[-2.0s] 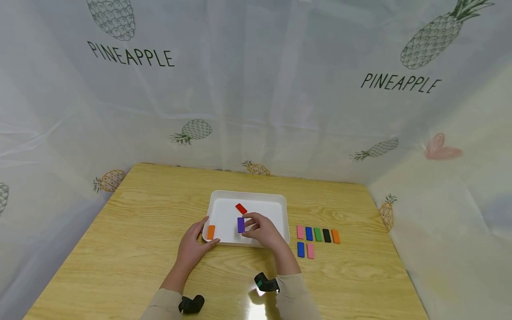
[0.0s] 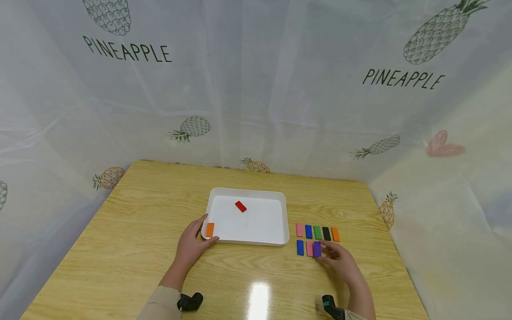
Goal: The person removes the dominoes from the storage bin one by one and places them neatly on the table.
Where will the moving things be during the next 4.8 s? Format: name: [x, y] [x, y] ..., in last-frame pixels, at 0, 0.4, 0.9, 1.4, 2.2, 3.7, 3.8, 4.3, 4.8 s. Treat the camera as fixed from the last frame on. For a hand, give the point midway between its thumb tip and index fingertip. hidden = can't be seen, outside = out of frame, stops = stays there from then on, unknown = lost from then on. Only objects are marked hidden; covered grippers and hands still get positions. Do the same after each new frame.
right hand: [323, 254] [325, 254] [325, 253] [325, 254] [324, 248] [247, 229] [243, 228] [225, 228] [215, 231]

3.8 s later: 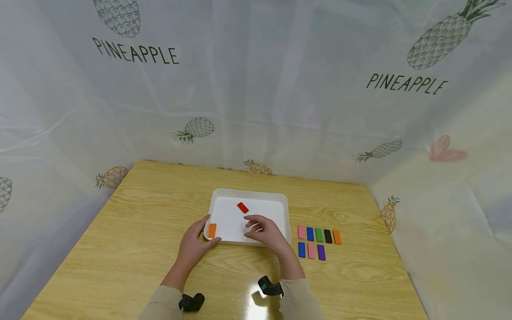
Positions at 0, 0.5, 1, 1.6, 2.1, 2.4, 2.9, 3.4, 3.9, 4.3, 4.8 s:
orange domino: [212, 230] [212, 230] [212, 230] [212, 230] [215, 228] [216, 227] [218, 226] [222, 224] [235, 223] [251, 222] [271, 222]
right hand: [245, 229] [228, 229] [217, 231] [215, 237] [218, 234] [217, 232] [219, 229] [223, 227] [237, 225] [253, 224] [275, 225]

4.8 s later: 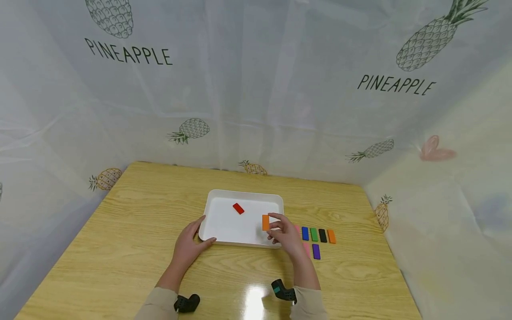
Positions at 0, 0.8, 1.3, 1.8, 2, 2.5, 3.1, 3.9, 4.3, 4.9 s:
orange domino: [266, 222] [297, 233] [312, 241] [322, 246] [324, 248] [326, 252] stops
right hand: [269, 225] [301, 237] [318, 244] [329, 249] [331, 252] [331, 256] [331, 256] [331, 250] [314, 242] [286, 233]

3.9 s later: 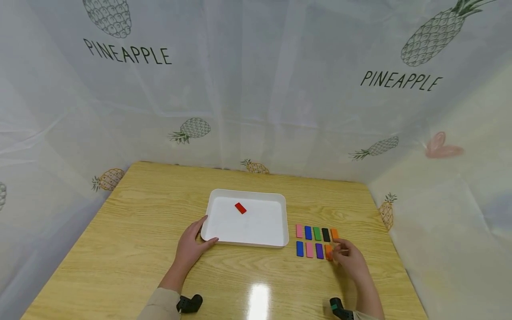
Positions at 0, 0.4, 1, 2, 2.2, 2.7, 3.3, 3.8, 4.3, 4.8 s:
right hand: [335, 250] [317, 242] [288, 233] [252, 215] [248, 214] [244, 214] stops

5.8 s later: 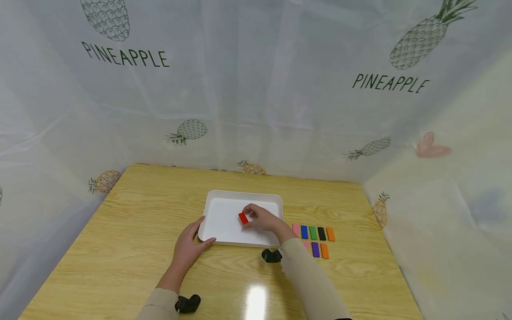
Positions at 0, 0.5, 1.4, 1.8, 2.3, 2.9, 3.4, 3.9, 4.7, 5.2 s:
red domino: [243, 219] [248, 224] [272, 230] [290, 235] [308, 238] [327, 244] [334, 247] stops
right hand: [243, 223] [248, 229] [272, 236] [290, 241] [309, 243] [328, 248] [337, 251] [337, 254] stops

